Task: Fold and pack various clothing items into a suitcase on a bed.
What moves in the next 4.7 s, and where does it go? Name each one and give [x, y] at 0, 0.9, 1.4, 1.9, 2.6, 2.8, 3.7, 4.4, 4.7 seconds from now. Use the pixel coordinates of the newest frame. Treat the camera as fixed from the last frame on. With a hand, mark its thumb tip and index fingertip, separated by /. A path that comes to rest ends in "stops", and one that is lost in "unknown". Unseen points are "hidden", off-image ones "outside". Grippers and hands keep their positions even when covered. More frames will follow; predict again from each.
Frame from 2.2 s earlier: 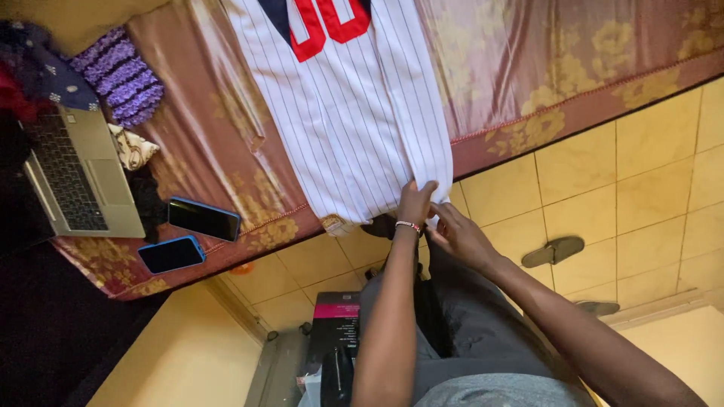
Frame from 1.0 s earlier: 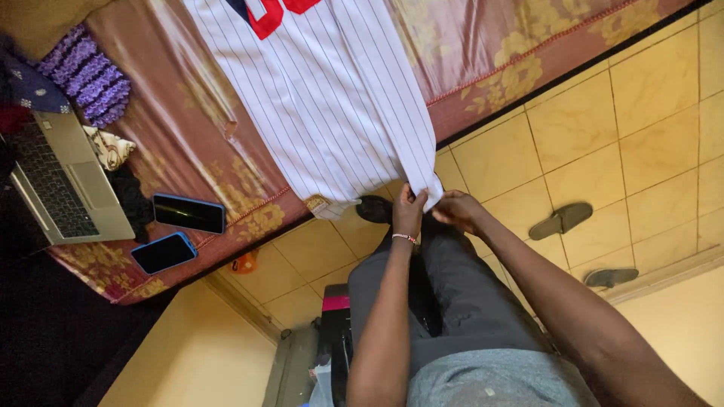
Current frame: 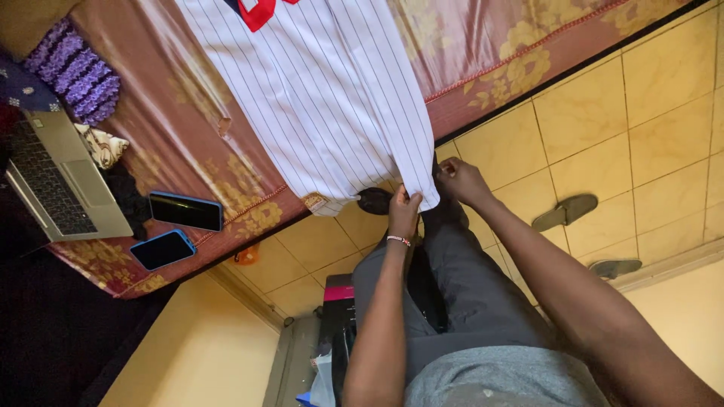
white pinstriped baseball jersey: [320, 88] [309, 63] [283, 40] [296, 70] [370, 84] [367, 85] [363, 161] [301, 119] [295, 95]
left hand: [420, 192]/[421, 186] [301, 2]/outside outside [350, 82]/[342, 76] [355, 203]/[344, 196] [354, 189]/[355, 181] [365, 300]/[343, 280] [234, 153]/[249, 147] [206, 60]/[213, 59]
right hand: [439, 174]/[442, 165] [372, 149]/[392, 150] [371, 146]/[385, 150] [418, 74]/[415, 77] [447, 174]/[449, 165] [447, 168]/[447, 159] [478, 258]/[478, 235] [386, 76]/[385, 78] outside

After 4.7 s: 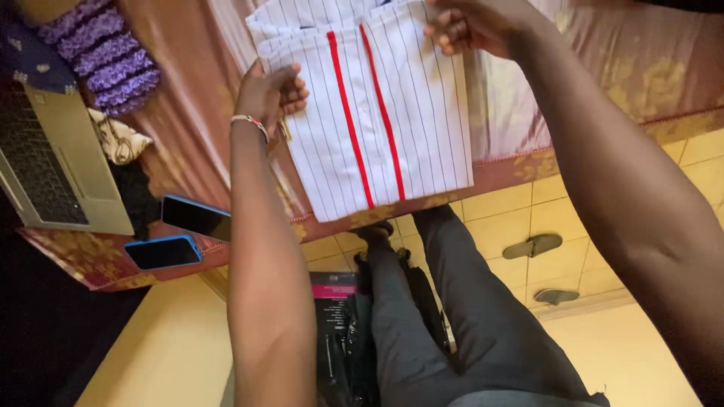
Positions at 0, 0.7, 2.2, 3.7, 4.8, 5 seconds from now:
white pinstriped baseball jersey: [373, 113] [359, 87] [438, 199] [429, 207] [454, 174] [438, 166]
left hand: [288, 61]/[291, 61] [258, 49]/[242, 34] [376, 239]/[377, 231] [383, 213]/[371, 173] [381, 243]/[378, 225] [385, 243]/[384, 232]

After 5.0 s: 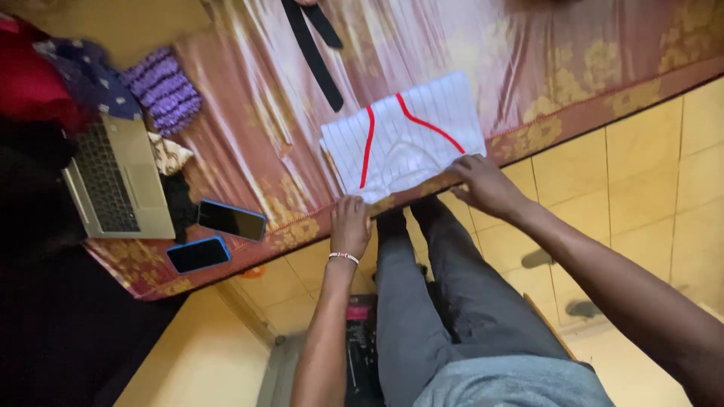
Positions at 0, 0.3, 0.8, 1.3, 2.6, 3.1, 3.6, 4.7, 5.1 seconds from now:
white pinstriped baseball jersey: [403, 138] [410, 125] [406, 128] [407, 139] [408, 172] [522, 178] [556, 171] [685, 16] outside
left hand: [367, 214]/[364, 204] [354, 182]/[345, 174] [356, 169]/[349, 176] [363, 193]/[357, 203] [350, 178]/[338, 167] [466, 166]/[441, 166] [515, 170]/[501, 159] [619, 25]/[572, 33] outside
right hand: [456, 185]/[450, 166] [488, 132]/[494, 125] [472, 123]/[479, 123] [479, 132]/[485, 137] [476, 167]/[470, 162] [623, 175]/[605, 171] [676, 182]/[655, 176] outside outside

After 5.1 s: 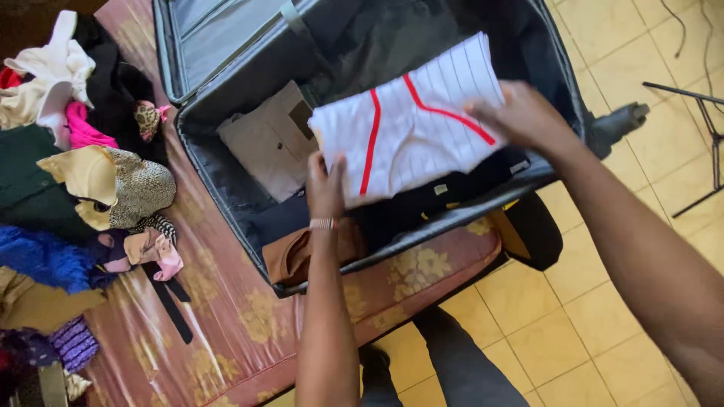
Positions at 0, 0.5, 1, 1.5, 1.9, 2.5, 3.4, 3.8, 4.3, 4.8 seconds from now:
white pinstriped baseball jersey: [407, 119] [402, 105] [429, 129] stops
purple striped knit garment: [74, 343] [74, 343] [74, 343] [74, 343] [74, 343] [74, 343] [74, 343] [74, 343] [108, 368] outside
left hand: [340, 159]/[334, 154] [345, 139]/[337, 137] [346, 260]/[355, 257] outside outside outside outside outside [113, 394]/[114, 386] outside
right hand: [467, 112]/[478, 110] [454, 87]/[458, 78] [438, 225]/[434, 217] outside outside outside outside outside outside outside

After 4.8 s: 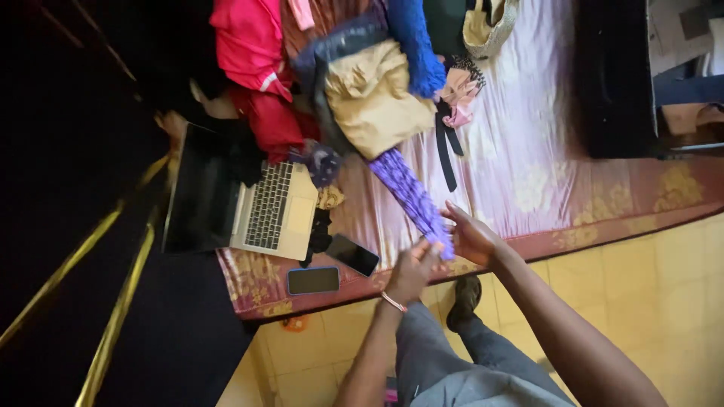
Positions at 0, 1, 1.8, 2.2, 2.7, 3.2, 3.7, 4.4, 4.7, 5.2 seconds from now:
purple striped knit garment: [413, 201] [637, 320] [574, 316] [535, 286] [288, 29] [239, 48] stops
navy blue shorts: hidden [365, 113] [365, 113] [365, 113] [365, 113] [368, 80] [445, 138] [517, 269] [613, 398] outside
copper brown satin garment: hidden [381, 186] [381, 186] [381, 186] [381, 186] [381, 186] [328, 107] [322, 48] stops
gray patterned garment: hidden [335, 212] [335, 212] [335, 212] [335, 212] [335, 212] [298, 153] [306, 156] stops
left hand: [437, 246]/[443, 250] [452, 235]/[463, 235] [524, 330]/[508, 317] [411, 276]/[412, 272] [395, 280]/[392, 279] [359, 256]/[353, 254] [316, 112]/[323, 109] [553, 316]/[534, 283] outside outside
right hand: [448, 208]/[431, 217] outside [568, 288]/[555, 277] [535, 255]/[527, 240] [409, 90]/[392, 82] [392, 110]/[401, 105] [524, 159]/[515, 164] [592, 289]/[592, 273] [707, 406]/[692, 386] outside

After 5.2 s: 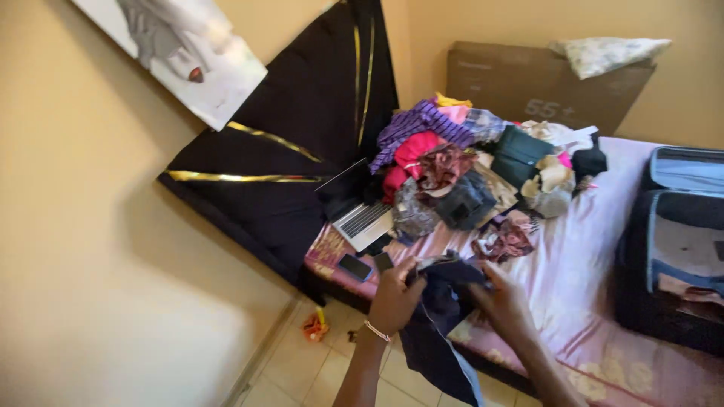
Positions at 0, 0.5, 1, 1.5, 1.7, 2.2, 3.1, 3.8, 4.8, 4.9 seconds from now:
navy blue shorts: [441, 317] [453, 267] [451, 320] [432, 376] [434, 370] [451, 339] [454, 329] [505, 248] [507, 341] [505, 342]
left hand: [425, 279]/[424, 268] [382, 291]/[381, 277] [364, 253]/[364, 236] [360, 272]/[366, 270] [355, 273]/[350, 275] [351, 281]/[347, 284] [369, 281]/[369, 280] [473, 211]/[472, 208] [430, 331]/[424, 320] [436, 338]/[432, 328]
right hand: [459, 287]/[473, 255] [492, 240]/[484, 235] [541, 350]/[546, 357] [547, 397]/[538, 391] [557, 389]/[549, 383] [558, 389]/[558, 376] [542, 376]/[543, 370] [553, 244]/[562, 244] [464, 345]/[462, 357] [471, 342]/[466, 353]

